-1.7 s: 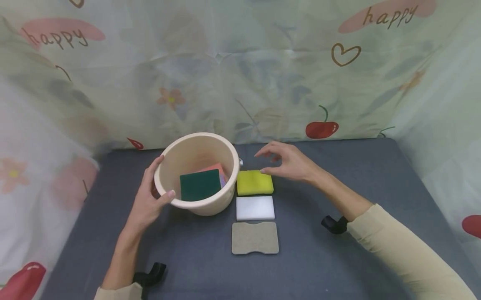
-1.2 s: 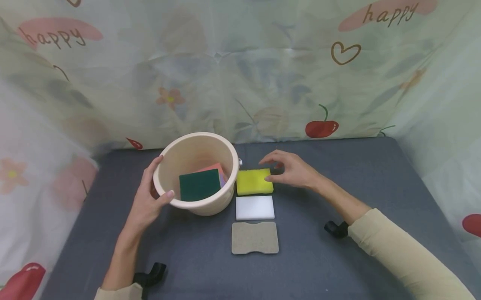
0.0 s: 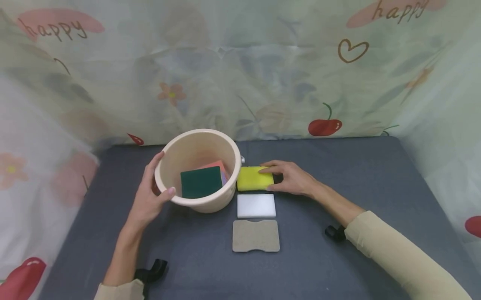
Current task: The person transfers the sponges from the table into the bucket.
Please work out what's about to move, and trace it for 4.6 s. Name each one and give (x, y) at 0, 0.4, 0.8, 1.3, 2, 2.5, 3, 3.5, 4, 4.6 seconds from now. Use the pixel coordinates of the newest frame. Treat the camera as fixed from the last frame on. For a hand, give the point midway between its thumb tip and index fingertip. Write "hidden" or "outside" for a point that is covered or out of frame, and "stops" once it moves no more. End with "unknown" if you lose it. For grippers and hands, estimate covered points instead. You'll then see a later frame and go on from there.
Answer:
yellow sponge with green scouring side: (256, 178) (257, 175) (263, 169) (270, 157) (267, 139) (251, 137) (227, 143) (211, 148) (199, 154) (197, 154)
right hand: (262, 180) (264, 177) (270, 171) (278, 160) (276, 143) (261, 141) (239, 144) (224, 148) (211, 151) (207, 151)

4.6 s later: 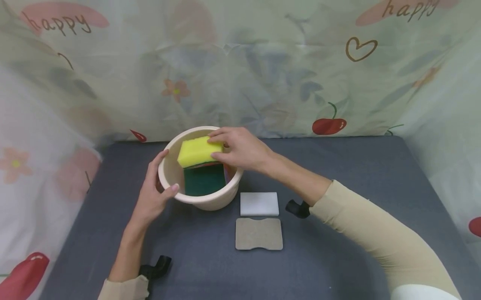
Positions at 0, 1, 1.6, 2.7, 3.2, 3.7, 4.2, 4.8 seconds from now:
right hand: (212, 150) (208, 151) (218, 154) (253, 166) (263, 174) (270, 186) (270, 194) (266, 201)

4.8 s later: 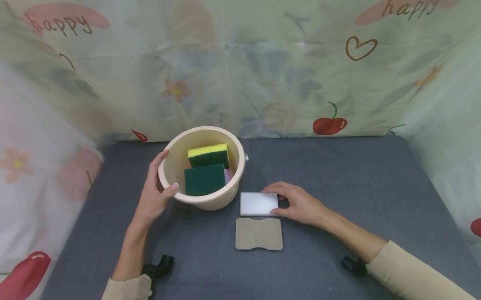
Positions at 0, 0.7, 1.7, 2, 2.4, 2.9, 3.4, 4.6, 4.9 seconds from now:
white rectangular sponge: (259, 204) (258, 205) (264, 200) (265, 200) (262, 200) (259, 192) (246, 178) (207, 169) (203, 172)
right hand: (266, 201) (259, 200) (264, 197) (265, 198) (263, 199) (261, 189) (249, 176) (212, 167) (207, 169)

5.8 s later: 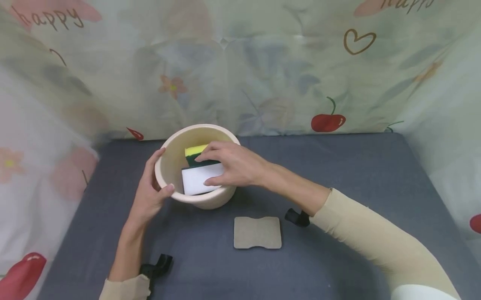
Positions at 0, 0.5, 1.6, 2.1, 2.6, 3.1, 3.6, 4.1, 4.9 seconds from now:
gray-topped contoured sponge: (257, 232) (257, 232) (257, 232) (257, 232) (257, 232) (257, 232) (256, 232) (253, 226) (235, 218)
right hand: (203, 172) (212, 173) (248, 201) (257, 213) (259, 223) (258, 230) (256, 230) (255, 224) (238, 215)

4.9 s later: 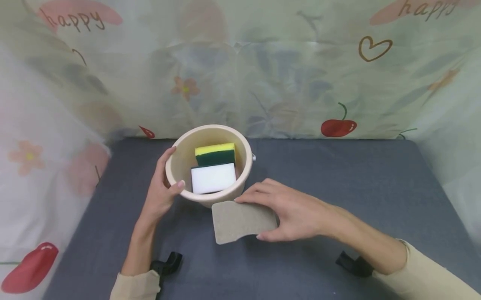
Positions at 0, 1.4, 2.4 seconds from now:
gray-topped contoured sponge: (245, 220) (218, 165) (211, 153)
right hand: (247, 217) (225, 165) (217, 152)

